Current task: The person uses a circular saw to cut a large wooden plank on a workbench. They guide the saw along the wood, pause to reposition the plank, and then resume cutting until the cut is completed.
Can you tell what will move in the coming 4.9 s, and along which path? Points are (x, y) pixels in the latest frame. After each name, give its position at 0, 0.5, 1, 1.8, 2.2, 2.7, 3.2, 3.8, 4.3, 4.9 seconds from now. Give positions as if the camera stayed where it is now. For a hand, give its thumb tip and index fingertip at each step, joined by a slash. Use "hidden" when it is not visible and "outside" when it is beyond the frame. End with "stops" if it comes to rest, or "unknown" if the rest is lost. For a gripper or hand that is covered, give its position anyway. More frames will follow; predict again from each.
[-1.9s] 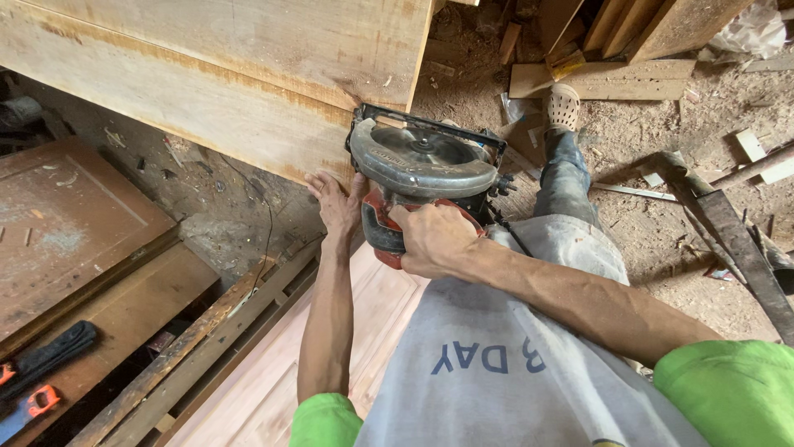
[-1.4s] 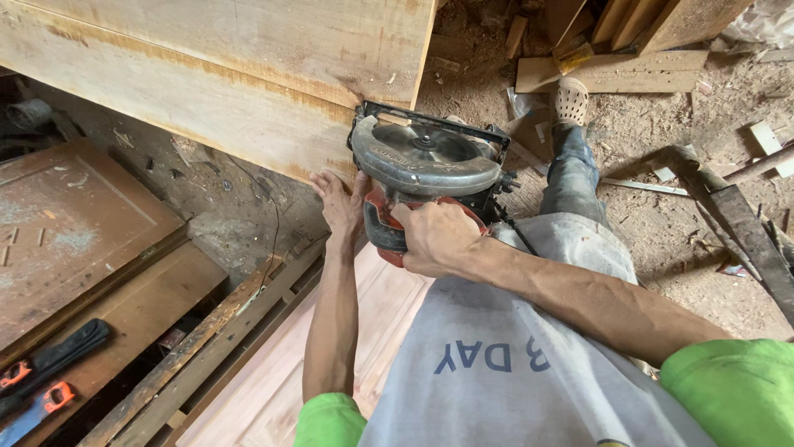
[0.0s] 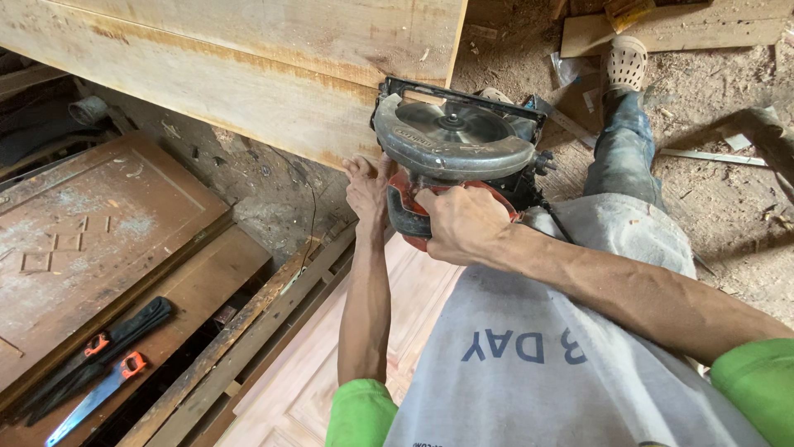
red and grey circular saw: (452, 153) (440, 152) (431, 149) (417, 149) (413, 148) (404, 146) (396, 145) (385, 145) (380, 140) (375, 139)
left hand: (387, 155)/(354, 153) (380, 154)/(354, 155) (379, 176)/(354, 155) (375, 182)/(352, 159) (371, 183)/(354, 161) (374, 180)/(356, 161) (371, 184)/(355, 165) (349, 197)/(342, 190) (426, 219)/(408, 208) (454, 218)/(441, 200)
right hand: (413, 236)/(429, 205) (405, 234)/(420, 206) (389, 231)/(411, 204) (401, 227)/(403, 200) (392, 225)/(396, 199) (371, 226)/(390, 198) (386, 220)/(384, 197) (370, 220)/(370, 197) (369, 219)/(367, 194) (359, 221)/(359, 192)

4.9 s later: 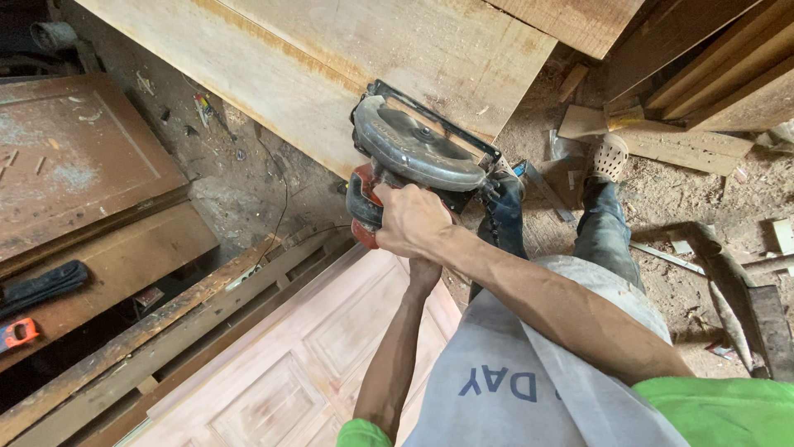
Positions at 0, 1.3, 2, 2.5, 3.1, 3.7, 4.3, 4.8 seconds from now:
red and grey circular saw: (413, 158) (401, 147) (393, 145) (373, 144) (367, 137) (364, 136) (355, 130) (354, 130)
black power cord: hidden (485, 213) (479, 211) (463, 218) (465, 213) (466, 212) (466, 212) (368, 268)
left hand: (444, 247)/(435, 228) (473, 247)/(466, 228) (484, 245)/(474, 222) (499, 220)/(452, 199) (500, 212)/(471, 202) (496, 240)/(469, 226) (504, 216)/(481, 193) (366, 262)/(359, 261)
right hand: (379, 229)/(383, 202) (373, 215)/(376, 195) (358, 213)/(368, 192) (345, 208)/(349, 189) (335, 203)/(338, 180) (337, 199)/(338, 181) (326, 193)/(329, 177) (330, 192)/(327, 170)

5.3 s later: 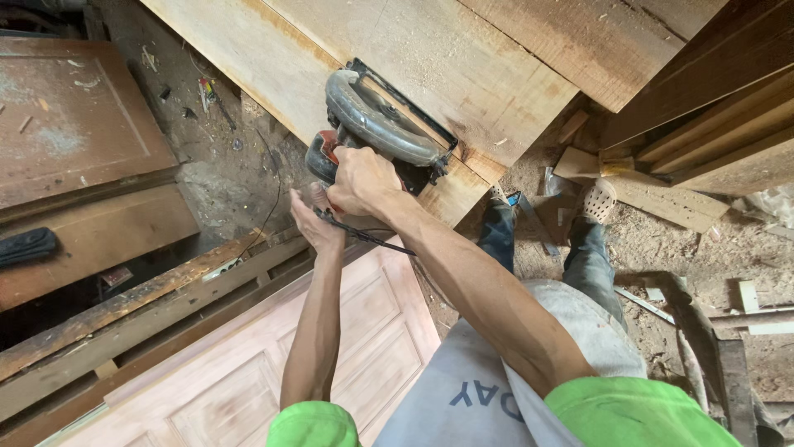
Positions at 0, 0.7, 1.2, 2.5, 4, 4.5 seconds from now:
red and grey circular saw: (375, 132) (377, 127) (369, 125) (345, 109) (327, 95) (320, 88)
black power cord: (354, 232) (361, 261) (363, 264) (369, 250) (366, 250) (363, 249)
left hand: (318, 185)/(290, 187) (338, 221)/(324, 212) (351, 222)/(345, 215) (383, 206)/(377, 206) stops
right hand: (341, 198)/(344, 171) (340, 184)/(344, 167) (336, 182)/(338, 168) (314, 165)/(313, 147) (297, 150)/(295, 133) (286, 142)/(289, 126)

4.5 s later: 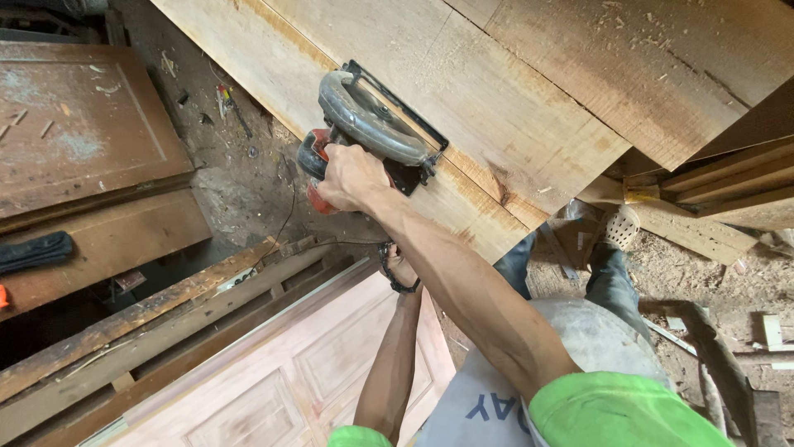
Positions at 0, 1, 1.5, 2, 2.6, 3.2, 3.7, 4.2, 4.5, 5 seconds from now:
red and grey circular saw: (367, 130) (354, 113) (349, 108) (339, 99) (325, 93) (313, 83) (297, 68) (287, 63) (280, 59) (268, 50)
black power cord: (396, 283) (391, 275) (383, 269) (377, 263) (370, 257) (353, 242) (346, 234) (346, 233) (342, 227) (338, 214)
left hand: (419, 237)/(409, 234) (423, 235)/(415, 234) (415, 228)/(403, 225) (414, 226)/(405, 225) (412, 223)/(402, 223) (388, 201)/(380, 202) (389, 201)/(376, 204) (389, 206)/(379, 213) (386, 200)/(376, 201) (385, 194)/(372, 192)
right hand: (332, 184)/(333, 167) (320, 175)/(323, 151) (316, 171)/(319, 150) (307, 161)/(307, 140) (295, 152)/(296, 133) (283, 135)/(283, 120) (272, 125)/(271, 112) (258, 114)/(260, 102) (254, 111)/(254, 99) (241, 98)/(242, 88)

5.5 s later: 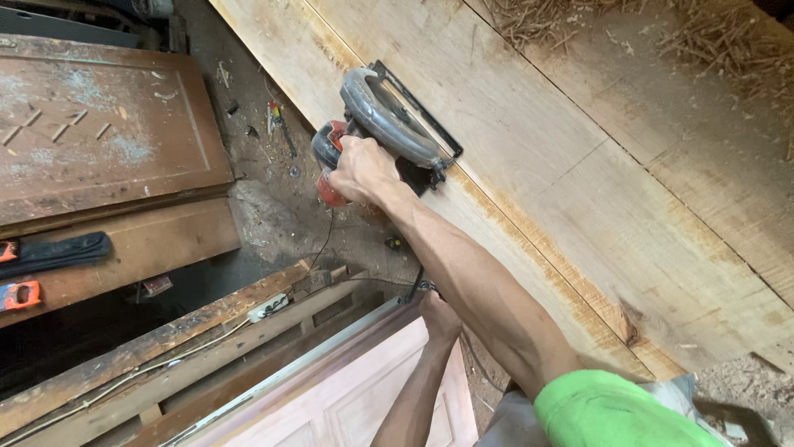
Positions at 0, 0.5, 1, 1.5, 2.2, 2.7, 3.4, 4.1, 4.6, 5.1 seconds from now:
red and grey circular saw: (383, 129) (381, 118) (377, 108) (371, 98) (363, 96) (336, 164) (502, 342) (745, 427) outside outside
black power cord: (418, 287) (419, 271) (416, 248) (415, 242) (406, 246) (365, 334) outside outside outside outside
large pale wooden plank: (478, 130) (478, 130) (478, 130) (478, 130) (478, 130) (478, 130) (478, 130) (478, 130) (478, 130) (559, 277)
left hand: (462, 288)/(450, 287) (473, 285)/(455, 272) (461, 277)/(451, 279) (461, 279)/(452, 285) (461, 277)/(451, 278) (474, 307)/(458, 304) (528, 410)/(518, 400) outside (530, 410)/(522, 392) (541, 377)/(524, 365)
right hand: (349, 176)/(346, 162) (347, 167)/(346, 153) (343, 165)/(345, 148) (333, 157)/(339, 141) (334, 143)/(331, 135) (329, 184)/(329, 155) (496, 310)/(485, 282) (705, 387)/(681, 360) (655, 417)/(627, 389) (750, 414)/(734, 393)

